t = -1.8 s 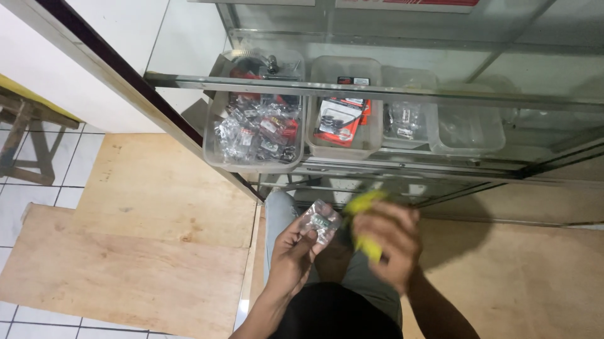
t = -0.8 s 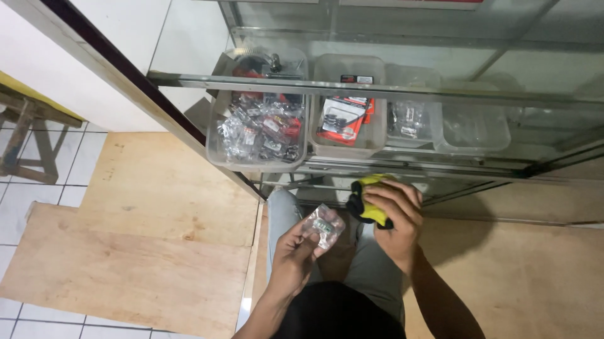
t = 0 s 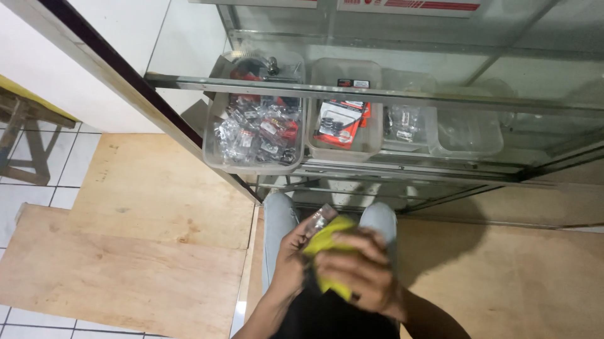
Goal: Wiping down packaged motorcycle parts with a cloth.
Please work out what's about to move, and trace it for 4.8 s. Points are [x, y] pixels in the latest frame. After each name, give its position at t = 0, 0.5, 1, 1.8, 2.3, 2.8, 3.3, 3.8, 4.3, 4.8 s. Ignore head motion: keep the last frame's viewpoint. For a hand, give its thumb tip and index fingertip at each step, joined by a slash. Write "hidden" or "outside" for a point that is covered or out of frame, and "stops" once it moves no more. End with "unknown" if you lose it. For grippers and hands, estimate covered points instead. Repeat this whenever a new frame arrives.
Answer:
yellow and black cloth: [328, 252] [366, 214] [345, 247] [338, 243] [342, 247] [367, 222] [372, 222] [357, 259] [337, 267] [355, 218]
small clear packet of metal parts: [320, 221] [322, 225] [303, 214] [317, 229] [315, 225] [315, 222] [319, 226] [308, 219] [314, 219] [328, 238]
left hand: [318, 254]/[328, 213] [317, 237]/[321, 212] [297, 227]/[300, 202] [319, 258]/[329, 218] [316, 251]/[321, 221] [320, 239]/[318, 209] [320, 235]/[327, 212] [305, 226]/[311, 206] [311, 226]/[317, 206] [330, 255]/[337, 231]
right hand: [314, 281]/[318, 272] [362, 210]/[365, 207] [351, 248]/[342, 232] [337, 265]/[330, 262] [333, 267]/[334, 260] [362, 225]/[365, 223] [372, 217]/[374, 206] [361, 271]/[360, 248] [343, 275]/[337, 251] [351, 225]/[357, 215]

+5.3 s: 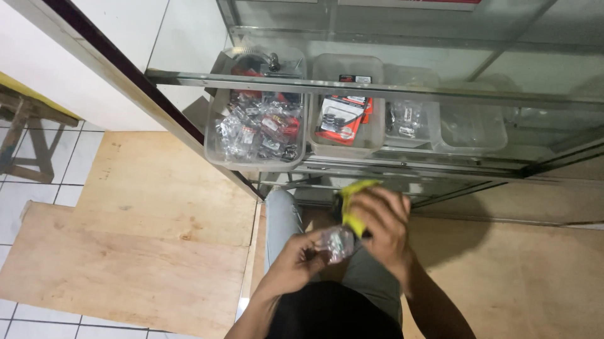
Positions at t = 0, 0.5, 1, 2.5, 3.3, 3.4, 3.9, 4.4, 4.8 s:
yellow and black cloth: [354, 205] [338, 235] [341, 247] [348, 246] [351, 220] [362, 214] [369, 205] [336, 249] [338, 237]
small clear packet of metal parts: [335, 243] [316, 242] [327, 224] [317, 215] [319, 227] [325, 229] [331, 230] [328, 217] [323, 211]
left hand: [330, 262]/[343, 235] [319, 259]/[336, 231] [318, 258]/[334, 213] [310, 219]/[316, 203] [324, 245]/[326, 214] [324, 252]/[329, 219] [327, 248]/[334, 215] [315, 221]/[330, 206] [317, 222]/[332, 206]
right hand: [342, 215]/[350, 207] [328, 238]/[333, 236] [330, 249]/[342, 235] [344, 242]/[352, 238] [342, 226]/[349, 215] [355, 213]/[362, 206] [371, 206]/[372, 193] [346, 270]/[353, 236] [348, 243]/[347, 221]

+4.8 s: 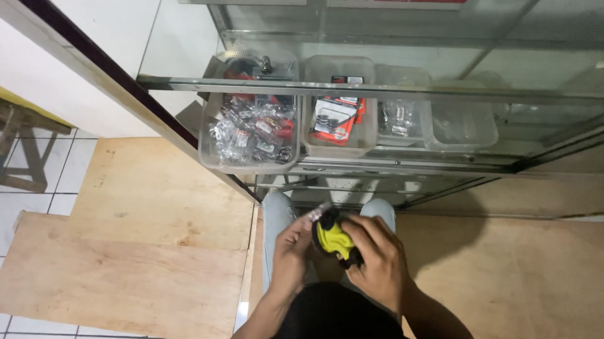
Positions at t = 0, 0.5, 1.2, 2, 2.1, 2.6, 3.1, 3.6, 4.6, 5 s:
yellow and black cloth: [334, 238] [329, 248] [335, 217] [365, 234] [354, 246] [355, 226] [363, 206] [363, 207] [368, 251] [373, 246]
small clear packet of metal parts: [318, 213] [309, 215] [332, 266] [322, 224] [321, 222] [321, 224] [327, 235] [322, 219] [394, 121] [390, 103]
left hand: [312, 224]/[327, 208] [299, 219]/[305, 218] [323, 281]/[330, 275] [324, 235]/[290, 190] [323, 231]/[319, 212] [310, 225]/[307, 220] [317, 233]/[314, 231] [312, 221]/[309, 216] [392, 111]/[396, 103] [387, 123]/[388, 113]
right hand: [344, 245]/[343, 223] [339, 259]/[335, 233] [338, 234]/[329, 213] [360, 241]/[362, 219] [355, 244]/[356, 230] [353, 233]/[362, 213] [365, 212]/[371, 192] [360, 214]/[369, 195] [369, 263]/[367, 244] [375, 261]/[373, 238]

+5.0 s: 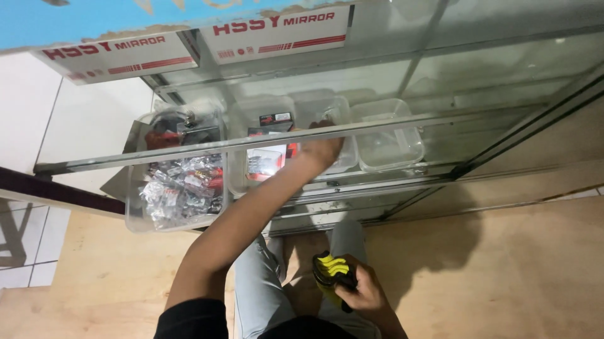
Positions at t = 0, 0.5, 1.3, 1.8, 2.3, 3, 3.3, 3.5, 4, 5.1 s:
yellow and black cloth: [333, 273] [333, 272] [331, 273] [343, 264] [308, 266] [280, 298] [314, 242] [270, 302] [271, 294] [307, 235]
small clear packet of metal parts: [332, 121] [334, 145] stops
larger clear bag with ring and dark parts: [191, 184] [191, 184] [173, 145] [179, 229] [225, 274] [241, 262] [245, 271] [244, 267] [250, 270] [261, 283]
left hand: [334, 141]/[334, 130] [275, 173]/[274, 168] [186, 117]/[183, 114] [194, 243]/[193, 220] [223, 278]/[238, 254] [219, 270]/[254, 241] [221, 272]/[256, 246] [227, 273]/[274, 256] [219, 283]/[266, 252] [225, 283]/[271, 246]
right hand: [337, 288]/[331, 265] [337, 283]/[330, 266] [336, 282]/[328, 268] [344, 277]/[342, 255] [290, 284]/[294, 278] [269, 315]/[267, 317] [314, 242]/[312, 242] [261, 329]/[257, 322] [256, 328]/[262, 308] [316, 238]/[303, 228]

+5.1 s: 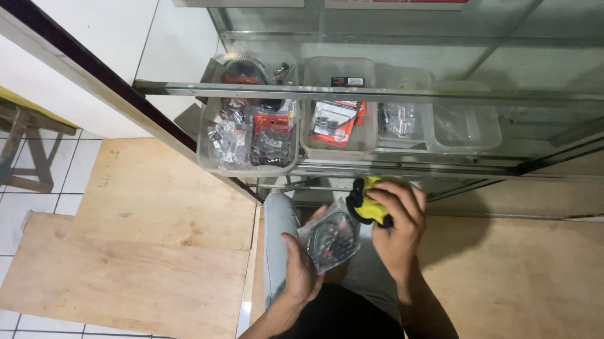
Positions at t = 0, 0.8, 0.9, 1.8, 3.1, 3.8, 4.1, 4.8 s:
yellow and black cloth: [370, 202] [329, 242] [353, 218] [346, 251] [338, 232] [308, 306] [341, 227] [313, 309]
larger clear bag with ring and dark parts: [330, 237] [317, 224] [324, 238] [313, 225] [319, 246] [325, 242] [323, 255] [327, 239]
left hand: [283, 234]/[326, 207] [271, 235]/[321, 207] [283, 234]/[319, 206] [284, 238]/[314, 211] [289, 212]/[338, 220] [281, 213]/[335, 234] [289, 219]/[334, 243] [288, 210]/[335, 225]
right hand: [377, 206]/[369, 193] [311, 257]/[318, 250] [344, 225]/[347, 219] [323, 267]/[336, 261] [336, 259]/[335, 250] [313, 334]/[315, 328] [334, 252]/[339, 249] [336, 320]/[324, 313]

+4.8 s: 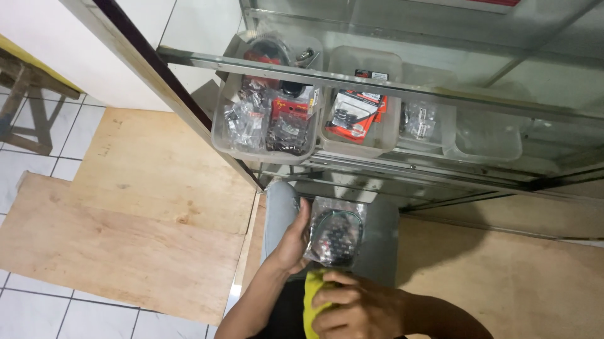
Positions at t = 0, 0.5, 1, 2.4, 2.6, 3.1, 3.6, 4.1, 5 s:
yellow and black cloth: [318, 301] [322, 300] [327, 301] [325, 296] [356, 229] [351, 215] [335, 230] [366, 215] [350, 244]
larger clear bag with ring and dark parts: [336, 234] [330, 229] [329, 229] [334, 228] [326, 236] [334, 241] [324, 224] [320, 212] [320, 201]
left hand: [300, 201]/[345, 220] [295, 201]/[336, 210] [297, 201]/[337, 206] [296, 202]/[341, 216] [297, 205]/[339, 221] [296, 207]/[345, 224] [297, 205]/[344, 212] [297, 206]/[327, 205] [315, 214]/[321, 225]
right hand: [341, 314]/[328, 306] outside/[332, 328] outside/[340, 330] [329, 325]/[327, 320] [348, 266]/[345, 258] [350, 245]/[347, 241] [334, 263]/[330, 255] [360, 233]/[357, 229] [330, 261]/[342, 258]

